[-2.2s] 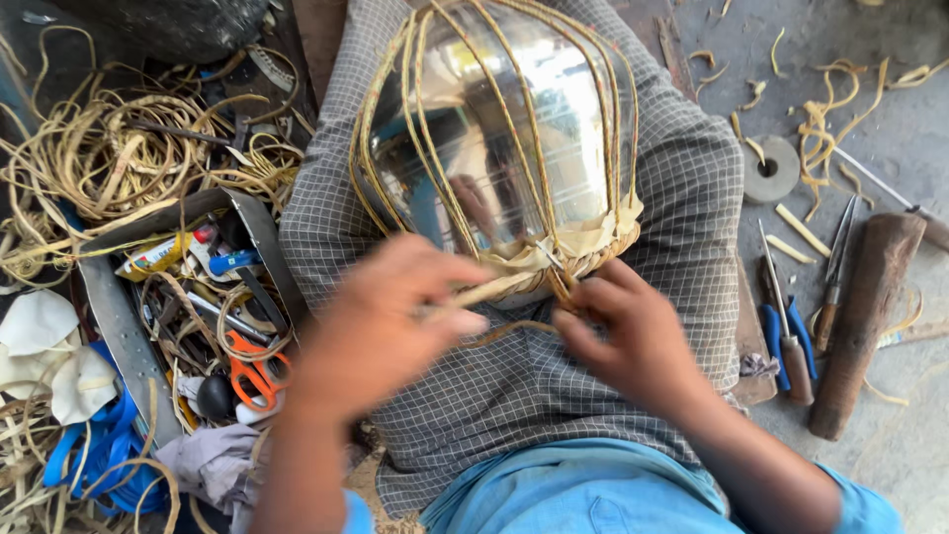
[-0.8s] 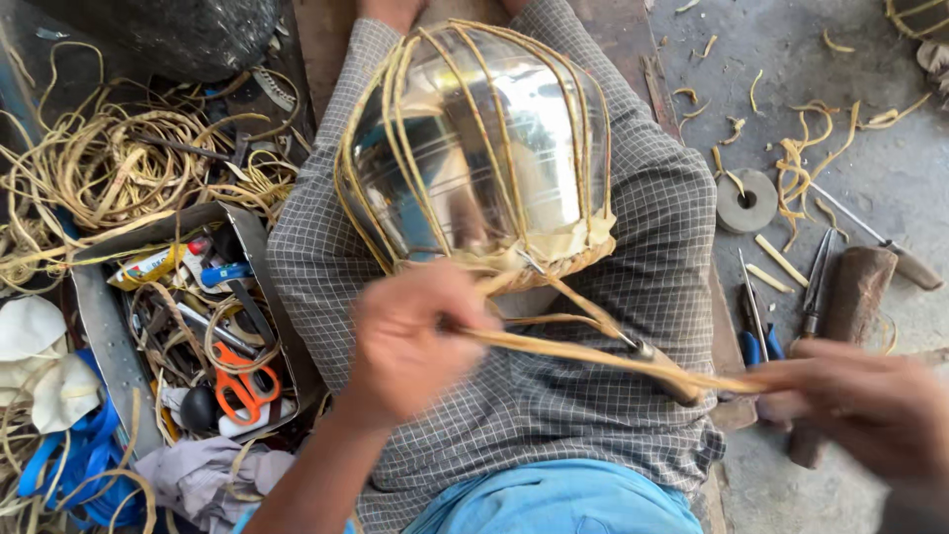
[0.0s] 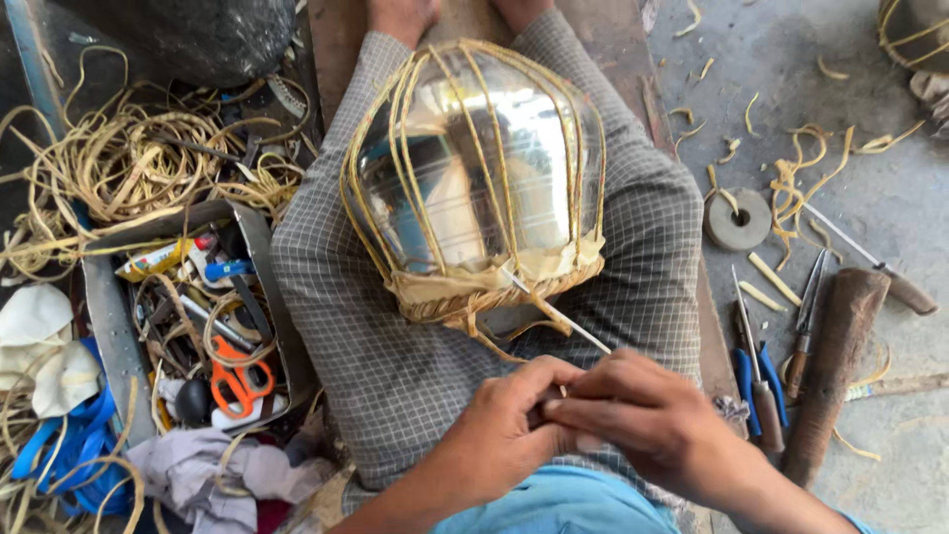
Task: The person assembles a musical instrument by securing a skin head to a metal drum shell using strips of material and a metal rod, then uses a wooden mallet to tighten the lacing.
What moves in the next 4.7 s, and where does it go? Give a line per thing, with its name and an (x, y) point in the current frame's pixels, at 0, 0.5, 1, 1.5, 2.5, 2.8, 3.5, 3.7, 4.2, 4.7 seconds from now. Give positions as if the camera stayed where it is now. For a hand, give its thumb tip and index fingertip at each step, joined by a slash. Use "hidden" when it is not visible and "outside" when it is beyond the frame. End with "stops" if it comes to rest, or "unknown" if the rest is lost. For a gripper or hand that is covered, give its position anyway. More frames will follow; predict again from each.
shiny metal drum with skin head and lacing: (474, 178) (467, 181) (459, 183) (464, 186) (464, 177) (470, 176) (468, 186) (460, 178) (465, 185) (468, 217)
long metal awl with dark wooden handle: (596, 341) (595, 358) (572, 397) (577, 402) (642, 431) (822, 436) (735, 402) (684, 382) stops
tan rawhide lacing strip: (504, 353) (506, 352) (497, 332) (501, 343) (537, 354) (532, 325) (591, 311) (687, 304) (623, 283) (656, 399)
left hand: (589, 439)/(580, 394) (506, 299)/(503, 288) (495, 289)/(488, 286) (506, 290)/(494, 289) (505, 305)/(496, 315) (498, 289)/(475, 298) (512, 306)/(479, 313) (530, 311)/(501, 316) (505, 337)/(496, 324) (489, 301)/(477, 288)
right hand: (591, 431)/(563, 410) (592, 395)/(595, 360) (558, 435)/(569, 408) (537, 302)/(529, 279) (667, 443)/(657, 416) (800, 462)/(790, 459) (693, 319)/(654, 313) (815, 337)/(811, 317) (565, 320)/(565, 305) (812, 469)/(798, 468)

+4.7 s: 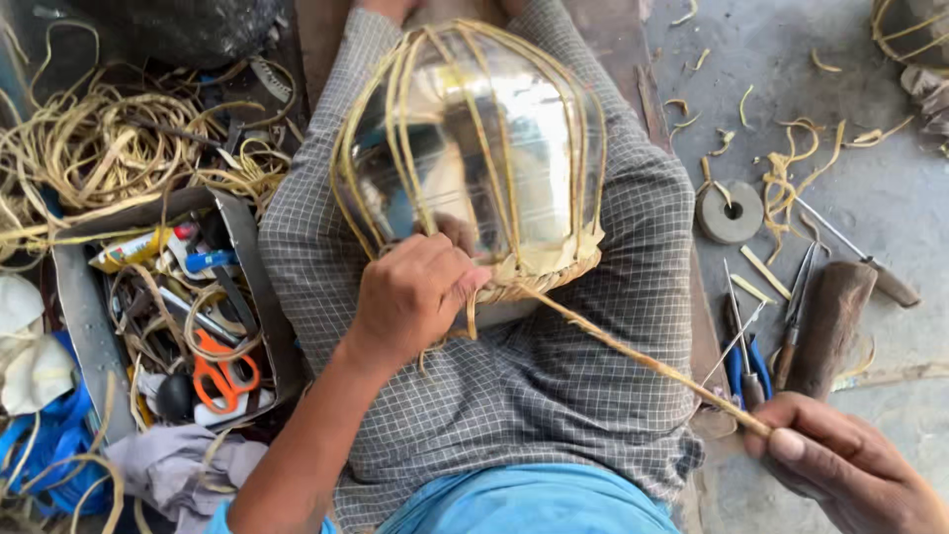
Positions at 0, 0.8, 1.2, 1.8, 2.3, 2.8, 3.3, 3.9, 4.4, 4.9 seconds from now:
shiny metal drum with skin head and lacing: (469, 160) (506, 115) (515, 98) (491, 106) (494, 104) (473, 126) (473, 126) (473, 126) (473, 126) (461, 128)
long metal awl with dark wooden handle: (712, 371) (706, 349) (726, 314) (602, 337) (592, 350) (567, 328) (567, 328) (567, 328) (567, 328) (555, 331)
tan rawhide lacing strip: (645, 360) (669, 100) (669, 100) (614, 108) (652, 118) (626, 199) stops
tan rawhide lacing strip: hidden hidden hidden hidden hidden (464, 269) (525, 385) (470, 304) (422, 316) (384, 234)
left hand: (488, 255)/(475, 240) (556, 215)/(550, 204) (551, 204)/(539, 196) (523, 194)/(512, 194) (566, 261)/(550, 246) (456, 281)/(445, 268) (456, 282)/(466, 269) (602, 417)/(584, 305) (543, 341)/(539, 325) (481, 234)/(478, 234)
right hand: (789, 430)/(775, 428) (685, 352)/(724, 353) (708, 335)/(717, 313) (618, 393)/(598, 323) (628, 392)/(579, 348) (607, 368)/(597, 329) (628, 428)/(609, 406) (580, 406)/(572, 370) (572, 330)/(571, 318) (574, 384)/(567, 346)

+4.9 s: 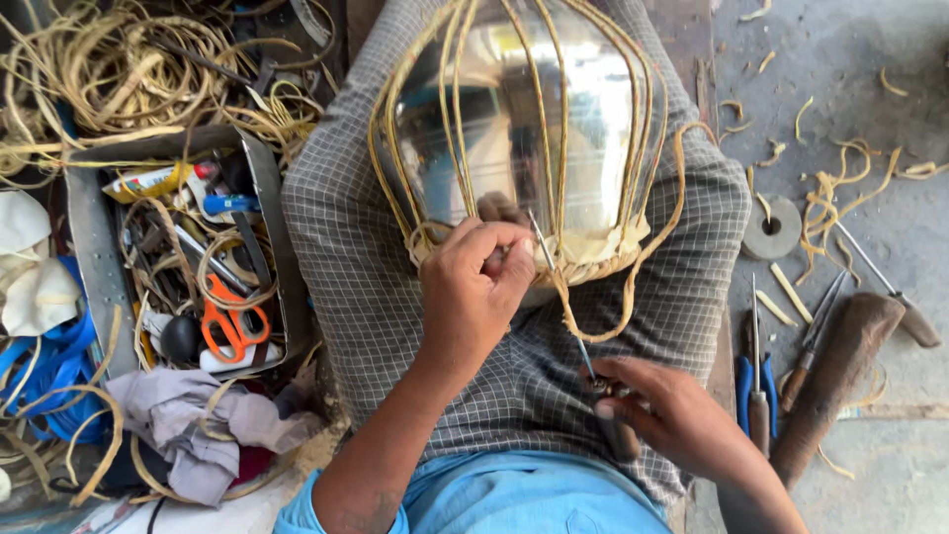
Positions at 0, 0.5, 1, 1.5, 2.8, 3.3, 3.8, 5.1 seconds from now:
long metal awl with dark wooden handle: (583, 349) (578, 349) (578, 353) (576, 350) (585, 351) (625, 396) (756, 374) hidden
tan rawhide lacing strip: (430, 230) (425, 229) (498, 323) hidden hidden hidden (563, 296) (541, 279)
left hand: (528, 241)/(524, 241) (532, 242)/(521, 253) (527, 239)/(519, 247) (549, 233)/(536, 200) (580, 218)/(560, 212) (581, 259)/(568, 251) (554, 238)/(541, 229) (555, 321)/(528, 303)
right hand: (597, 405)/(592, 365) (589, 410)/(584, 365) (591, 415)/(581, 367) (587, 409)/(582, 357) (592, 401)/(595, 363) (645, 461)/(641, 432) (724, 435)/(739, 430) (544, 302)/(560, 268)

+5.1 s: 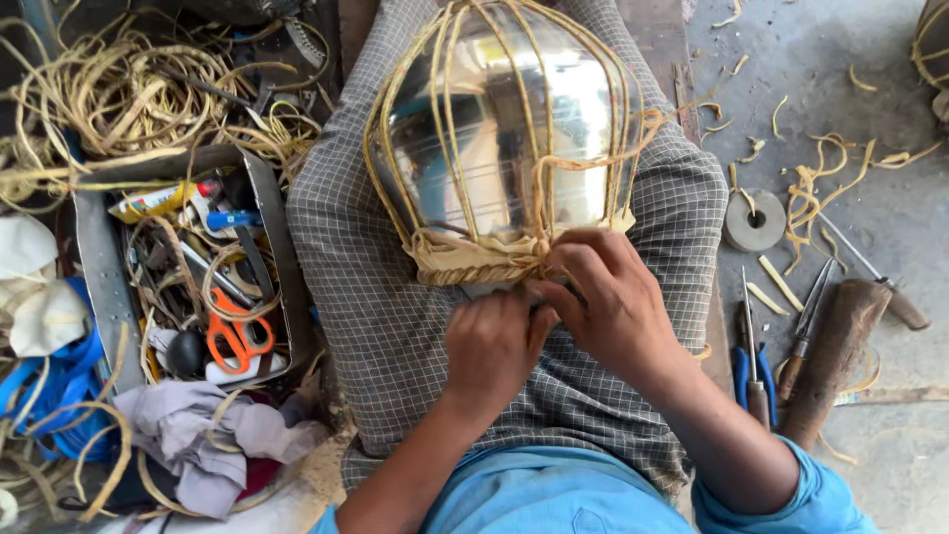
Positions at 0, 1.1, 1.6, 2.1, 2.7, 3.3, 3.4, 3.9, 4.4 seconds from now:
shiny metal drum with skin head and lacing: (503, 136) (501, 136) (524, 135) (544, 122) (531, 136) (519, 140) stops
long metal awl with dark wooden handle: hidden hidden hidden hidden (758, 330) (598, 353) (592, 348) (581, 331) (577, 326)
tan rawhide lacing strip: (537, 270) (568, 306) (583, 336) (659, 268) stops
tan rawhide lacing strip: hidden hidden hidden hidden hidden (487, 272) (486, 273) (539, 305) (528, 308)
left hand: (551, 308)/(525, 292) (588, 232)/(559, 219) (571, 253)/(532, 247) (550, 298)/(503, 258) (502, 278)/(506, 266) (505, 269)/(505, 259) (504, 269)/(503, 260) (554, 345)/(533, 318) (541, 324)/(543, 339)
right hand: (540, 289)/(552, 254) (584, 340)/(577, 362) (644, 409)/(617, 410) (813, 235)/(814, 228) (739, 336)/(750, 325) (602, 387)/(585, 320) (597, 383)/(580, 316) (577, 347)/(569, 291) (548, 389)/(563, 320)

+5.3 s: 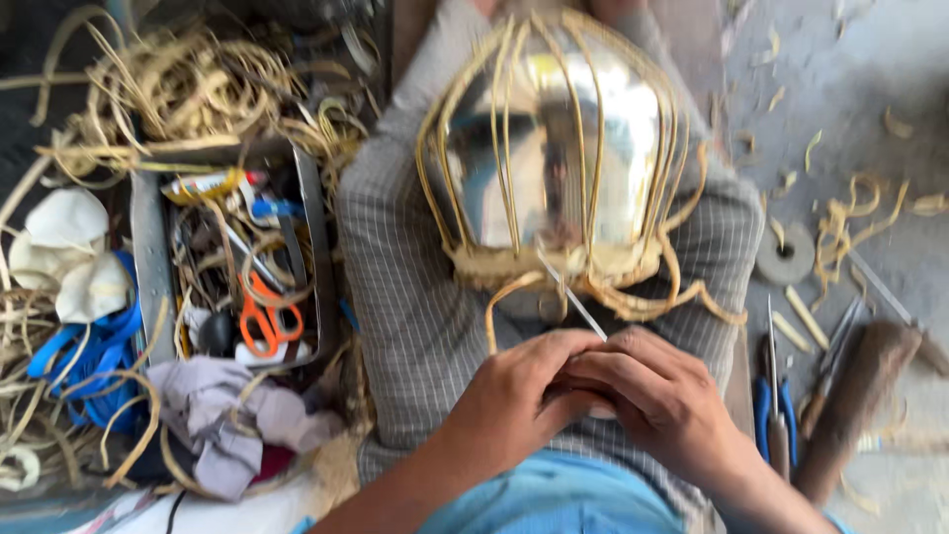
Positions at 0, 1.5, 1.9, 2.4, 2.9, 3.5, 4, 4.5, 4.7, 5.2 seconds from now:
shiny metal drum with skin head and lacing: (553, 148) (537, 128) (539, 128) (539, 123) (532, 123) (541, 133) (522, 133) (538, 126) (535, 140) (530, 154)
long metal awl with dark wooden handle: (601, 334) (588, 336) (588, 334) (588, 334) (584, 338) (643, 397) (895, 513) (645, 399) (823, 461) (902, 250)
tan rawhide lacing strip: (494, 304) (556, 280) (558, 276) (472, 184) (478, 213) (497, 217) (573, 282) (613, 301) (689, 359) (662, 196)
left hand: (606, 403)/(596, 336) (557, 227)/(551, 230) (564, 224)/(552, 230) (592, 221)/(582, 223) (555, 271)/(541, 273) (581, 257)/(570, 255) (558, 196)/(551, 196) (551, 262)/(541, 253) (543, 246)/(534, 238) (573, 237)/(558, 226)
right hand: (590, 390)/(578, 360) (569, 352)/(564, 337) (567, 354)/(570, 323) (569, 355)/(578, 314) (581, 366)/(567, 334) (658, 420)/(644, 407) (802, 474)/(791, 460) (669, 326)/(655, 348) (854, 484)/(831, 516) (912, 266)/(852, 273)

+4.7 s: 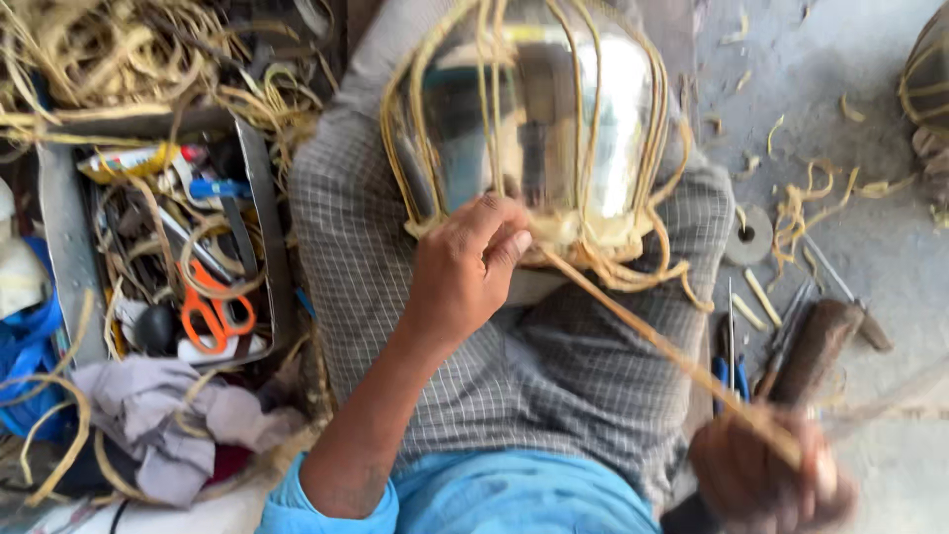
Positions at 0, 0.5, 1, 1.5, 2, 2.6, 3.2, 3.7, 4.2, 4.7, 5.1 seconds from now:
long metal awl with dark wooden handle: (801, 445) (879, 242) (598, 364) (581, 346) (586, 344) (586, 343) (586, 343) (573, 340) (570, 347) (570, 347) (580, 362)
tan rawhide lacing strip: (667, 349) (647, 186) (476, 185) (488, 331) (493, 350) (493, 350) (493, 350) (493, 350) (493, 350) hidden hidden
left hand: (529, 233)/(520, 224) (559, 224)/(544, 213) (546, 200)/(528, 201) (570, 270)/(561, 252) (491, 300)/(486, 276) (637, 373)/(648, 334) (529, 260)/(525, 247) (517, 232)/(509, 236) (528, 233)/(522, 236) (544, 267)/(546, 258) (568, 288)/(559, 274)
right hand: (826, 467)/(802, 498) (882, 258)/(826, 265) (604, 395)/(593, 325) (579, 358)/(562, 305) (602, 366)/(594, 323) (631, 374)/(637, 358) (598, 359)/(608, 332) (578, 367)/(581, 344) (564, 267)/(561, 246) (559, 242)/(572, 229) (576, 401)/(573, 361)

